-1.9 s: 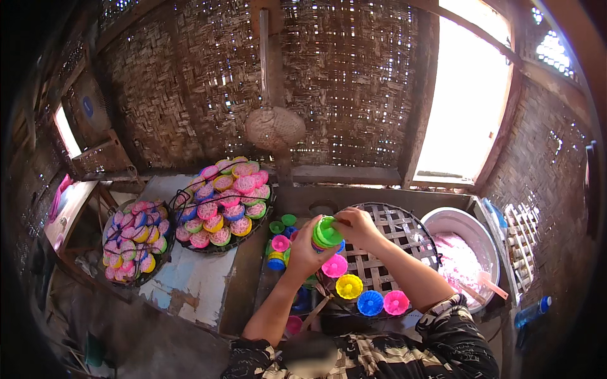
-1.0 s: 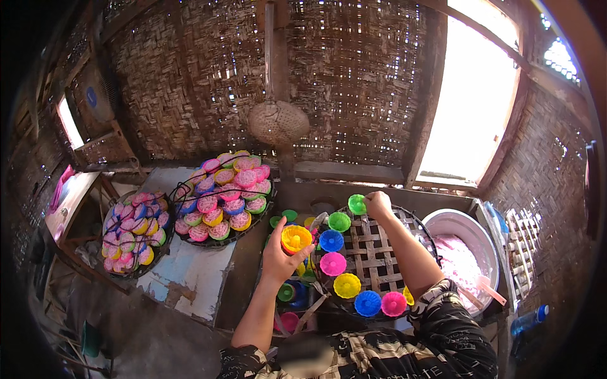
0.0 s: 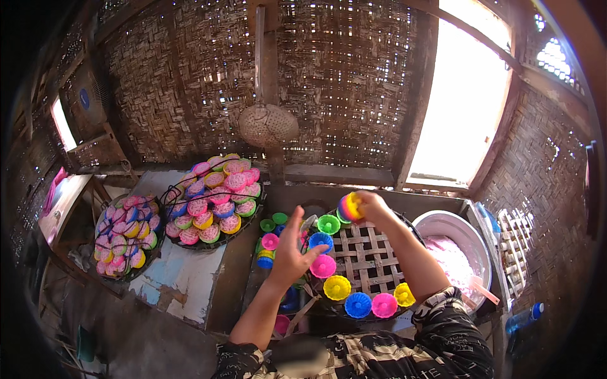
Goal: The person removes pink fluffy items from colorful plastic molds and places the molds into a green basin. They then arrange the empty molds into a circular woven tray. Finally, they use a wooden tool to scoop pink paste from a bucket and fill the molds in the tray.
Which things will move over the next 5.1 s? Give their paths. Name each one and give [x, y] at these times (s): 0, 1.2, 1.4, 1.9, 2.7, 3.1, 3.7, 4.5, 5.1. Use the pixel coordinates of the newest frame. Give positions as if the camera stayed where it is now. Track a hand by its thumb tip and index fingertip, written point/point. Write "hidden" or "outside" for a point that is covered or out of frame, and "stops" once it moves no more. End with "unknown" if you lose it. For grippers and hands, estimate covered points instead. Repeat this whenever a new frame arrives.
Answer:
blue plastic mold: [344, 209] [364, 209] stops
pink plastic mold: [349, 208] [384, 212] stops
yellow plastic mold: [355, 205] [400, 207] [408, 222] [402, 223] stops
blue plastic mold: hidden hidden hidden hidden hidden hidden hidden [315, 281] [327, 275]
left hand: [324, 248]/[297, 208] [273, 269]/[252, 243] [263, 273]/[249, 257] [264, 273]/[258, 259] [279, 240]/[269, 233] [287, 245]/[282, 231] [287, 252]/[287, 239] [289, 269]/[310, 258] [304, 270]/[323, 264]
right hand: [357, 209]/[348, 200] [404, 205]/[402, 205] [412, 216]/[411, 214] [415, 212]/[417, 206] [423, 225]/[420, 217] [420, 224]/[419, 217] [414, 226]/[412, 218] [323, 281]/[316, 264] [339, 278]/[332, 251]

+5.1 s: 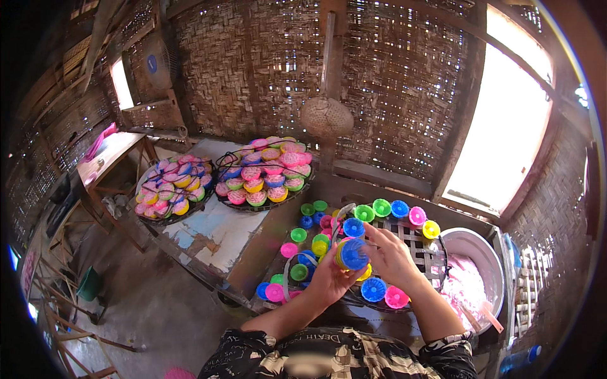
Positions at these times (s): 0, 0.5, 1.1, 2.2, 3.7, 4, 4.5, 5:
yellow plastic mold: hidden [380, 247] [436, 246] stops
blue plastic mold: [354, 254] [386, 247] [440, 240] [447, 267] [442, 263] stops
yellow plastic mold: hidden [345, 257] [329, 247] [436, 263] [432, 281] stops
pink plastic mold: hidden hidden hidden [398, 254] hidden [409, 271] stops
green plastic mold: hidden hidden hidden [405, 261] [410, 267] [414, 265] [391, 275] [393, 274]
left hand: [334, 244]/[352, 244] [331, 246]/[347, 248] [310, 236]/[331, 236] [405, 250]/[411, 253] [370, 230]/[378, 241] [332, 223]/[346, 228] [285, 235]/[293, 234] [275, 282]/[276, 276]
right hand: [364, 254]/[364, 229] [385, 261]/[388, 228] [434, 250]/[443, 229] [431, 281]/[439, 247] [404, 282]/[408, 257] [404, 283]/[412, 256] [385, 294]/[389, 265] [397, 280]/[398, 251]

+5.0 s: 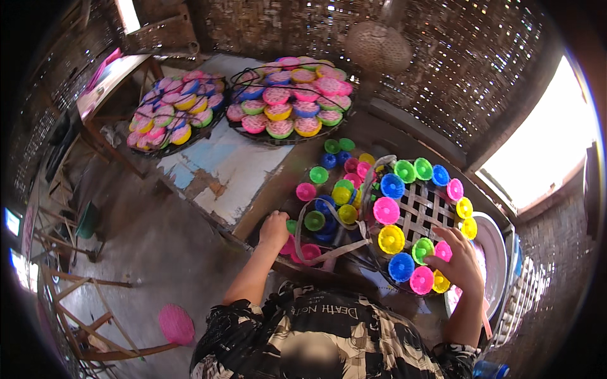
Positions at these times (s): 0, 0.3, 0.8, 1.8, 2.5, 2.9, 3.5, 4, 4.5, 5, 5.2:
yellow plastic mold: hidden hidden hidden hidden hidden hidden [358, 153] [398, 176] [409, 225] [414, 227] [414, 227]
yellow plastic mold: hidden hidden hidden hidden hidden hidden hidden [404, 175] [407, 185] [409, 193] [410, 196]
blue plastic mold: hidden hidden hidden hidden hidden hidden [354, 159] [403, 176] hidden hidden hidden
pink plastic mold: hidden hidden [314, 210] hidden hidden hidden [350, 163] [407, 175] [414, 217] [417, 189] [414, 191]
left hand: [284, 226]/[287, 218] [283, 243]/[289, 218] [306, 205]/[310, 189] [341, 173]/[342, 173] [363, 194]/[366, 196] [363, 205]/[369, 203] [349, 151]/[356, 149] [389, 162]/[400, 165] [397, 174]/[393, 164] [406, 261]/[413, 238] [407, 266]/[414, 242]
right hand: [429, 262]/[438, 229] [428, 266]/[438, 237] [437, 269]/[448, 241] [450, 283]/[463, 259] [448, 286]/[461, 263] [449, 286]/[461, 263] [433, 261]/[447, 227] [396, 196]/[404, 155] [404, 240]/[415, 204] [400, 203]/[421, 182] [397, 206]/[420, 184]

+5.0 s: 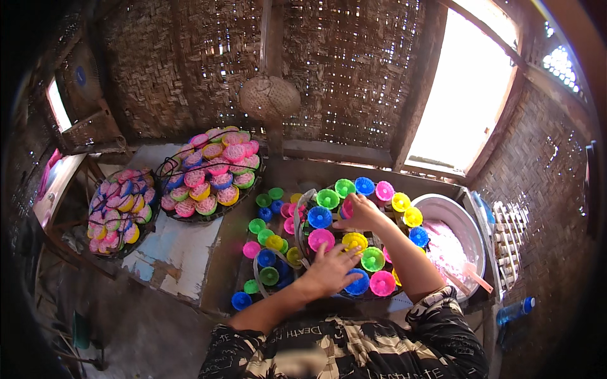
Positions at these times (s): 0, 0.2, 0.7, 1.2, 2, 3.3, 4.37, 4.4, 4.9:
pink plastic mold: [348, 208] [346, 211] [361, 199] [382, 200] [377, 207] stops
blue plastic mold: hidden hidden hidden hidden hidden [306, 206] hidden hidden [271, 230]
left hand: [359, 275]/[358, 253] [364, 278]/[362, 255] [365, 277]/[363, 251] [342, 268]/[336, 240] [254, 248]/[252, 242] [301, 204]/[299, 201] [325, 212]/[322, 211] [326, 214]/[323, 212] [270, 227]/[268, 227]
right hand: [335, 228]/[349, 201] [334, 231]/[348, 202] [344, 209]/[366, 188] [371, 214]/[386, 189] [379, 212]/[386, 190] [435, 246]/[437, 230] [448, 260]/[453, 248] [446, 260]/[451, 248] [437, 262]/[442, 247]

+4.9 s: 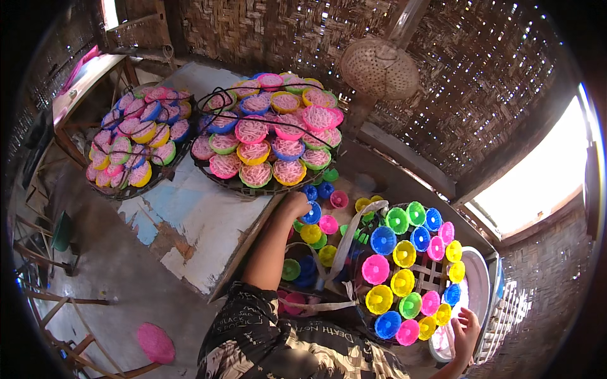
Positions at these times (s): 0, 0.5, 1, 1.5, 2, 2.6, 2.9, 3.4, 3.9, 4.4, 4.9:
green plastic mold: hidden hidden hidden [316, 213] [451, 250] [438, 261] [442, 266] stops
blue plastic mold: [310, 212] [310, 219] [316, 227] [308, 216] [465, 264] [447, 264] [449, 280] [443, 286] [439, 292] stops
left hand: [309, 207]/[305, 204] [308, 212]/[304, 205] [313, 223]/[309, 219] [306, 206]/[308, 201] [449, 240]/[448, 225] [427, 252]/[426, 243] [417, 314]/[425, 294] [411, 318]/[412, 292] [409, 318]/[420, 287] [408, 308]/[418, 270] [408, 298]/[414, 258]
right hand: [453, 322]/[463, 311] [448, 325]/[457, 314] [443, 322]/[453, 309] [432, 320]/[446, 300] [437, 267]/[456, 228] [429, 269]/[448, 242] [429, 286]/[448, 260] [422, 293]/[440, 266] [427, 262]/[443, 239] [421, 259]/[432, 237] [415, 256]/[425, 231]

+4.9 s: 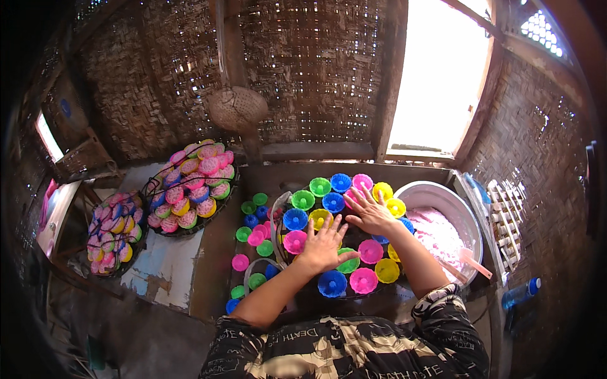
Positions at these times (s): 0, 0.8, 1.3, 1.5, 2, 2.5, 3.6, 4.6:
green plastic mold: hidden hidden [261, 282] [263, 284] [259, 235] [258, 227] hidden [367, 194]
left hand: [358, 256]/[345, 222] [308, 232]/[297, 212] [250, 276]/[252, 262] [259, 282]/[262, 278] [251, 235]/[249, 234] [258, 228]/[254, 224] [314, 202]/[303, 185] [344, 234]/[343, 222]
right hand: [346, 220]/[345, 196] [375, 214]/[375, 182] [416, 230]/[420, 199] [413, 236]/[417, 204] [412, 244]/[418, 212] [422, 253]/[427, 224] [312, 223]/[290, 183] [359, 207]/[365, 178]

